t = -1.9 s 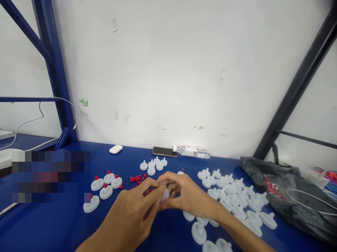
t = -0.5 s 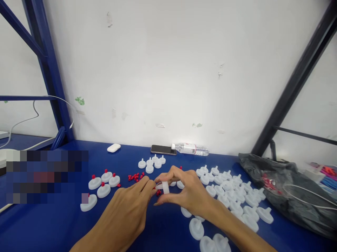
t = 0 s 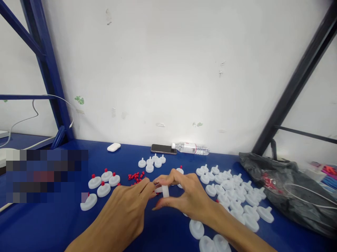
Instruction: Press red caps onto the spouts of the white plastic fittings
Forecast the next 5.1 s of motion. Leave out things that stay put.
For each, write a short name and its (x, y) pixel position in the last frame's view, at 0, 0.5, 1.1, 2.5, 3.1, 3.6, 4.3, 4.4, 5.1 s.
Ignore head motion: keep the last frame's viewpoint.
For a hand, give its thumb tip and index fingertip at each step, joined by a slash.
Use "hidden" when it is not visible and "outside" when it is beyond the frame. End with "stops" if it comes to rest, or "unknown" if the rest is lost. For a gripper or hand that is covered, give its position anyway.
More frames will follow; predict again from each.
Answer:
white plastic spout fitting: (164, 190) (167, 193) (178, 164) (180, 172) hidden hidden hidden hidden hidden
left hand: (136, 199)/(152, 201) (153, 194)/(152, 212) (144, 196)/(147, 192) (134, 193)/(140, 194) (133, 192)/(140, 191) (126, 195)/(140, 193) (132, 193)/(140, 193) (131, 192)/(140, 193) (132, 193)/(138, 195)
right hand: (153, 211)/(161, 190) (155, 212)/(159, 190) (172, 165)/(173, 164) (176, 164)/(174, 159) (170, 180)/(167, 177) (168, 182)/(162, 172) (163, 194)/(157, 187) (163, 192)/(157, 186) (173, 174)/(170, 170)

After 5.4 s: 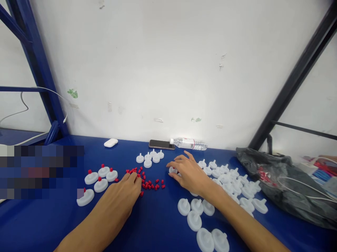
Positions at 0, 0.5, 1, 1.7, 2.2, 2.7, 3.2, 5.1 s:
white plastic spout fitting: (220, 240) (220, 240) (220, 240) (220, 240) (202, 227) (178, 211) (148, 191) (97, 200)
small red cap: hidden hidden hidden hidden hidden (126, 174) (134, 191) hidden
left hand: (127, 188)/(135, 190) (131, 186)/(139, 188) (133, 184)/(140, 188) (138, 182)/(144, 186) (124, 172)/(128, 172) (124, 175)/(128, 175) (134, 188)/(138, 190) (99, 191)/(102, 195)
right hand: (170, 173)/(166, 169) (167, 170)/(165, 163) (178, 152)/(181, 158) (234, 195)/(230, 192) unknown

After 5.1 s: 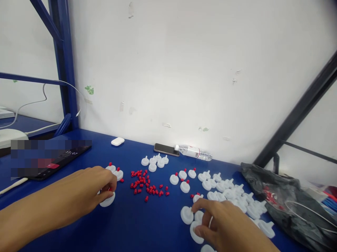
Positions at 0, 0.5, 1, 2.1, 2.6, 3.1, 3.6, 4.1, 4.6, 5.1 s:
white plastic spout fitting: (187, 215) (184, 209) (172, 222) hidden (158, 204) (160, 198) (161, 190) (157, 193) (155, 198) (156, 202)
left hand: (108, 189)/(110, 194) (119, 180)/(122, 186) (117, 179)/(120, 185) (164, 207)/(168, 218) (156, 197)/(163, 200) (158, 194)/(166, 198) (156, 187)/(164, 189) (156, 181)/(157, 183) (154, 184)/(147, 182) (158, 187)/(152, 184)
right hand: (203, 228)/(191, 217) (194, 207)/(188, 206) (179, 212)/(173, 218) (162, 217)/(159, 210) (159, 213)/(158, 205) (160, 206)/(157, 196) (160, 197)/(157, 184) (157, 202)/(156, 172) (149, 212)/(148, 180) (150, 213)/(149, 182)

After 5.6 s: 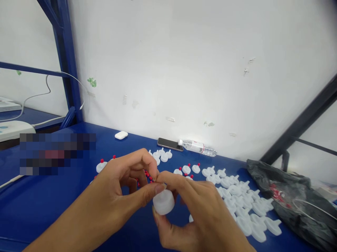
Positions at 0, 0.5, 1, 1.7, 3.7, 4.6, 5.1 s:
white plastic spout fitting: (163, 201) (167, 206) (168, 202) (170, 179) (127, 181) hidden hidden
white plastic spout fitting: (191, 218) (191, 218) (191, 218) hidden (195, 218) (165, 188) (169, 180)
left hand: (163, 186)/(156, 184) (169, 183)/(157, 186) (166, 185)/(157, 185) (157, 175)/(161, 180) (127, 169)/(131, 171) (163, 193)/(170, 180) (143, 187)/(149, 183)

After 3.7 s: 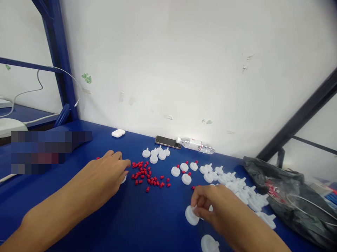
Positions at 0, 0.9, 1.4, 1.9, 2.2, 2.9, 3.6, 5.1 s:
white plastic spout fitting: (192, 215) (162, 186) (166, 178) (163, 180) (164, 183) (158, 188) (154, 196) (158, 195)
left hand: (124, 167)/(128, 169) (160, 191)/(167, 177) (140, 185)/(146, 180) (128, 184)/(140, 182) (132, 185)/(141, 184) (135, 171)/(140, 174) (156, 173)/(158, 177) (160, 175)/(159, 182)
right hand: (200, 209)/(193, 213) (172, 185)/(170, 193) (176, 181)/(174, 188) (173, 181)/(172, 188) (171, 179)/(175, 194) (167, 186)/(170, 198) (163, 191)/(163, 199) (167, 186)/(160, 191)

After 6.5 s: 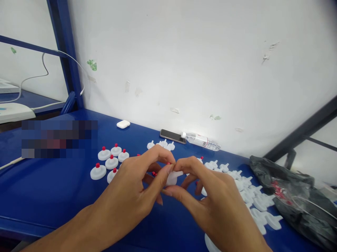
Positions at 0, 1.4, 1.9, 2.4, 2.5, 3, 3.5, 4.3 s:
left hand: (173, 167)/(178, 168) (170, 169)/(179, 168) (171, 169)/(179, 169) (170, 173)/(181, 173) (170, 173)/(181, 173) stops
right hand: (167, 185)/(170, 174) (174, 181)/(167, 169) stops

